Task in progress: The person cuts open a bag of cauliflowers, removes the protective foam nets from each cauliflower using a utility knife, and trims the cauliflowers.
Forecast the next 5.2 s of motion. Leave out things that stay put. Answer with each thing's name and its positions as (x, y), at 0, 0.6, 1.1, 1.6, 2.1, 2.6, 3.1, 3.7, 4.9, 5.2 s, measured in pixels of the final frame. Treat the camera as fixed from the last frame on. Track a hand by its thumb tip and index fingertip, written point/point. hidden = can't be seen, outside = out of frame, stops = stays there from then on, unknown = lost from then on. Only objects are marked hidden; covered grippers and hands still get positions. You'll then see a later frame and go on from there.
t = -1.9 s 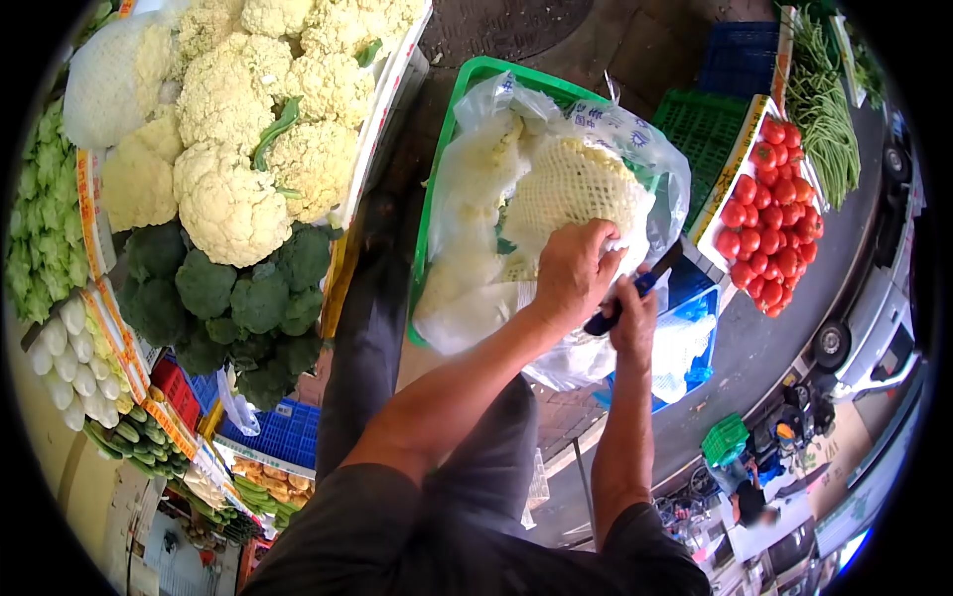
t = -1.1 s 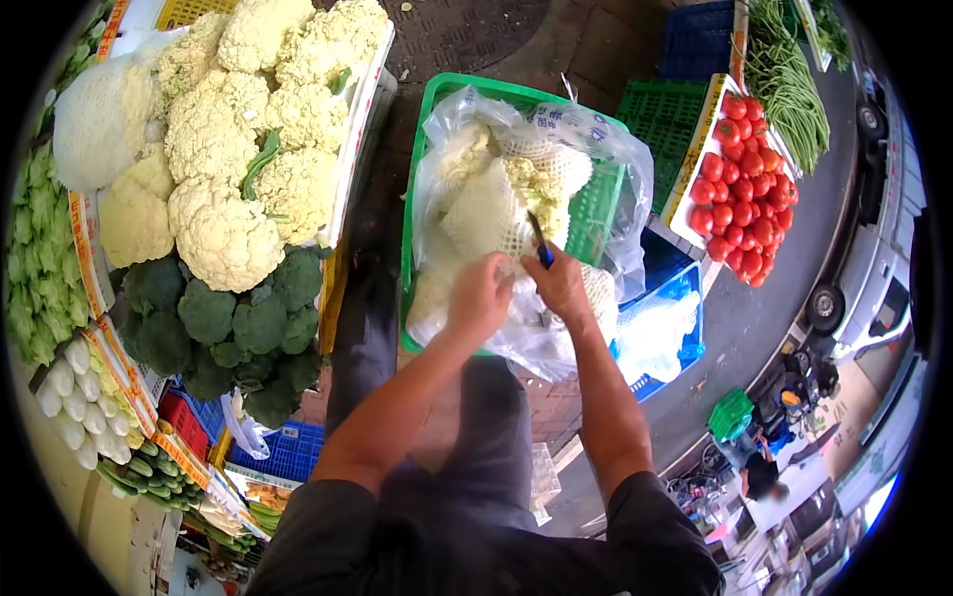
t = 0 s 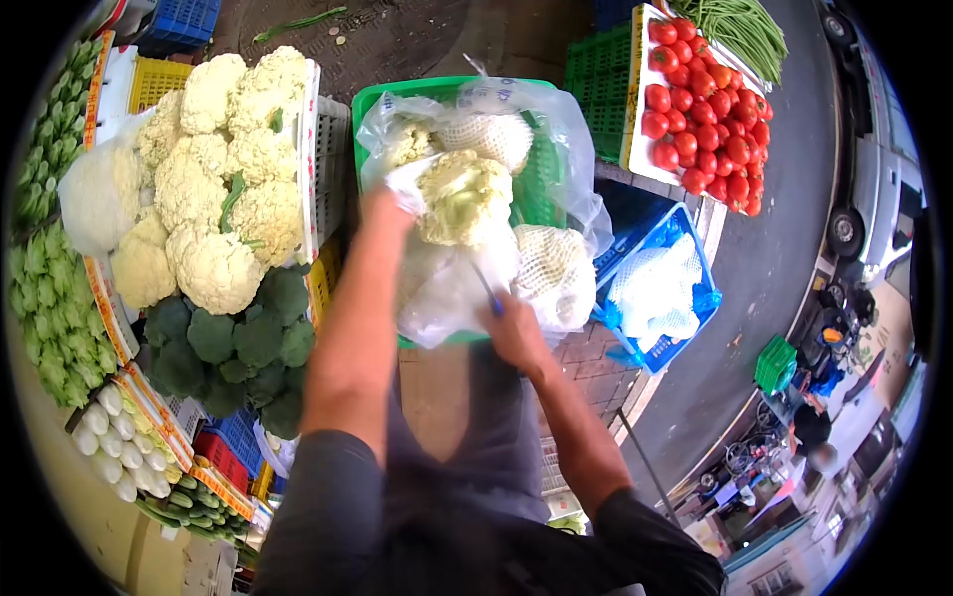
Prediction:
blue-handled knife: (490, 294) (539, 331) (515, 166) (540, 223) (707, 381) (677, 443) (686, 458) (692, 457) (689, 441) (688, 442)
large cauliflower: (465, 198) (475, 191) (473, 191) (477, 199) (579, 363) (660, 467) (648, 468) (661, 431) (681, 433) (686, 436)
white foam net: (407, 185) (431, 147) (417, 179) stops
left hand: (416, 165)/(432, 159) (440, 177)/(433, 171) (441, 208)/(441, 215) (451, 208)/(427, 191) (551, 378)/(562, 347) (673, 494)/(687, 465) (664, 489)/(675, 458) (695, 413)/(688, 398) (716, 420)/(706, 400) (721, 424)/(713, 403)
right hand: (480, 310)/(493, 304) (521, 352)/(523, 343) (499, 184)/(517, 177) (513, 236)/(535, 218) (686, 401)/(683, 385) (674, 447)/(665, 447) (679, 463)/(672, 460) (693, 462)/(699, 458) (690, 446)/(691, 437) (690, 446)/(690, 437)

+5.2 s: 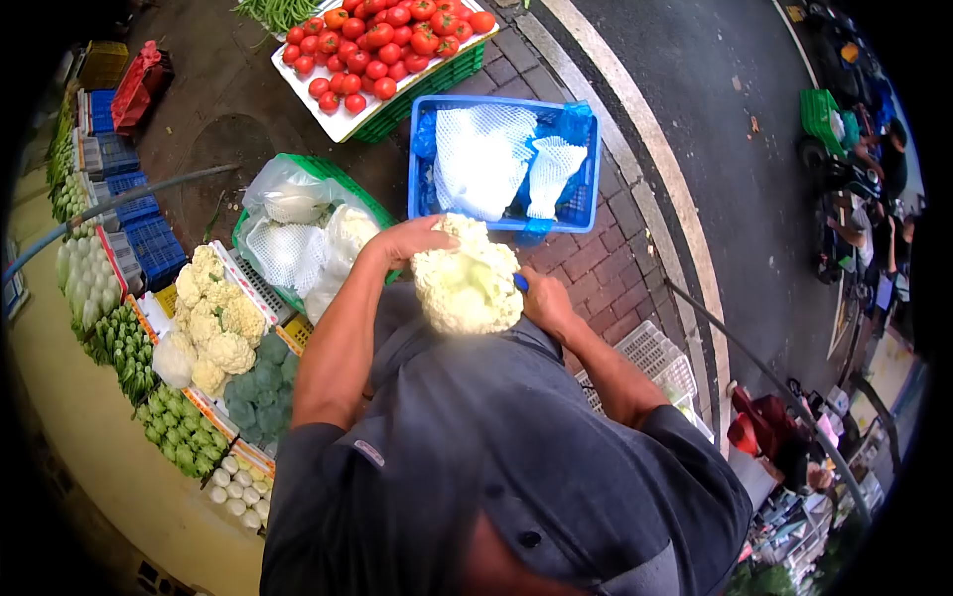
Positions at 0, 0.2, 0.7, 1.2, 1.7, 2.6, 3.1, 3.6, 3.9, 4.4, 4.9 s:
blue-handled knife: (518, 280) (521, 277) (504, 261) (494, 219) (309, 273) (154, 323) (167, 309) (197, 292) (233, 292) (200, 254) (211, 253)
large cauliflower: (466, 279) (466, 278) (455, 282) (444, 301) (309, 308) (174, 332) (185, 324) stops
small cauliflower: (189, 283) (189, 283) (189, 283) (189, 283) (189, 283) (189, 283) (189, 283) (189, 283) (189, 283) (181, 284) (205, 271)
left hand: (457, 241)/(465, 226) (457, 244)/(465, 229) (437, 247)/(446, 238) (402, 285)/(414, 277) (275, 342)/(280, 327) (172, 371)/(182, 352) (184, 352)/(193, 343) (200, 353)/(208, 346) (216, 360)/(224, 355) (160, 296)/(162, 294) (184, 270)/(179, 269)
right hand: (524, 284)/(520, 274) (528, 286)/(530, 280) (500, 276)/(502, 259) (483, 235)/(481, 233) (303, 292)/(309, 274) (152, 335)/(160, 320) (168, 318)/(175, 310) (200, 305)/(207, 298) (235, 307)/(243, 300) (201, 269)/(206, 259) (211, 268)/(213, 251)

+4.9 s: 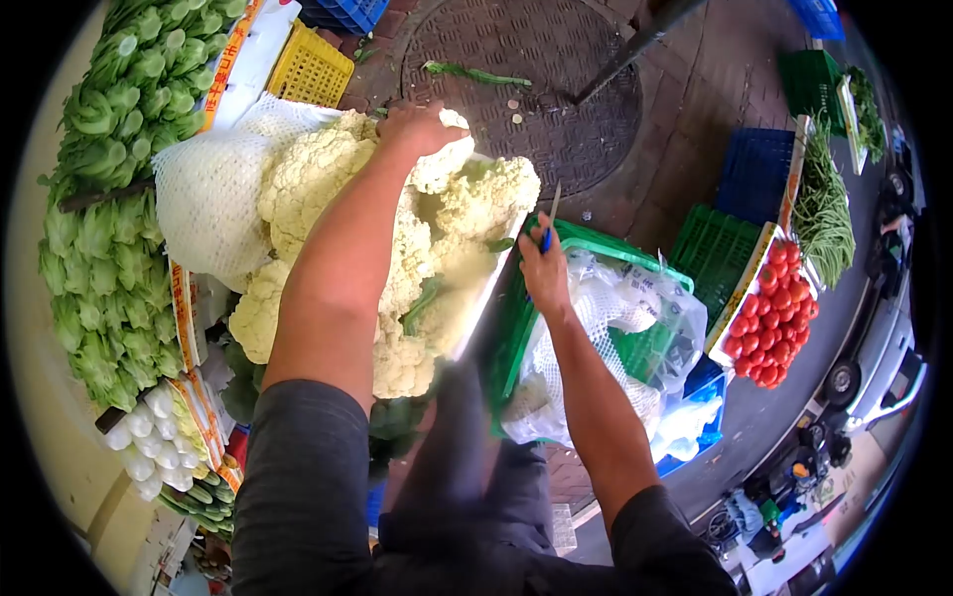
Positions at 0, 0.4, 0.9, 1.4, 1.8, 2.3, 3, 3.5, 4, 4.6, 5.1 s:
blue-handled knife: (549, 226) (536, 214) (542, 344) (599, 401) (681, 506) (634, 460) (575, 466) (588, 466) (587, 470) (591, 464) (604, 446)
white foam net: (590, 320) (590, 320) (590, 320) (579, 348) (678, 441) (680, 414) stops
clear plastic bag: (608, 346) (608, 346) (608, 346) (608, 346) (597, 356) (599, 362) (592, 362) (600, 356) stops
left hand: (464, 140)/(438, 102) (459, 166)/(443, 126) (448, 161)/(446, 116) (547, 331)/(533, 304) (573, 432)/(575, 398) (580, 436)/(583, 420) (539, 430)/(539, 426) (599, 423)/(592, 399) (573, 442)/(572, 440) (567, 449)/(564, 446) (616, 381)/(593, 354)
right hand: (523, 239)/(543, 216) (508, 222)/(532, 203) (530, 347)/(534, 334) (599, 415)/(607, 409) (690, 494)/(689, 494) (629, 458)/(637, 447) (576, 470)/(579, 464) (583, 469)/(588, 461) (582, 475)/(588, 464) (586, 466)/(591, 455) (595, 449)/(593, 446)

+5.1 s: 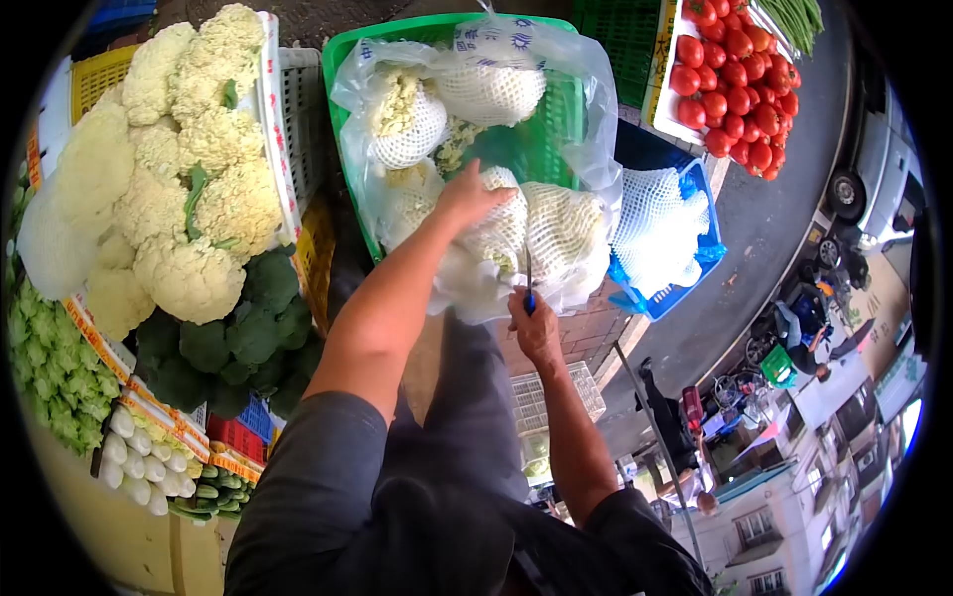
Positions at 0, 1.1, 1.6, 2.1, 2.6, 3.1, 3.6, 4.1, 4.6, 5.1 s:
blue-handled knife: (529, 291) (558, 282) (514, 218) (518, 218) (458, 274) (407, 279) (417, 229) (494, 227) (478, 291) (514, 254)
large cauliflower: (493, 218) (506, 227) (481, 207) (480, 211) (449, 222) (395, 230) (403, 222) (411, 215) (445, 221) (457, 223)
white foam net: (496, 221) (514, 202) (482, 220) (476, 227) (459, 206) (404, 217) (404, 212) (416, 208) (471, 229) (478, 262)
left hand: (511, 192)/(472, 167) (515, 276)/(515, 244) (473, 209)/(462, 179) (486, 183)/(467, 169) (415, 201)/(407, 178) (342, 223)/(342, 205) (353, 218)/(345, 198) (363, 215)/(349, 187) (441, 246)/(483, 230) (466, 203)/(475, 193)
right hand: (513, 298)/(515, 294) (533, 284)/(533, 283) (499, 223)/(519, 217) (488, 231)/(513, 220) (443, 284)/(467, 237) (412, 297)/(430, 237) (419, 251)/(434, 236) (464, 244)/(462, 239) (456, 300)/(462, 282) (494, 264)/(487, 278)

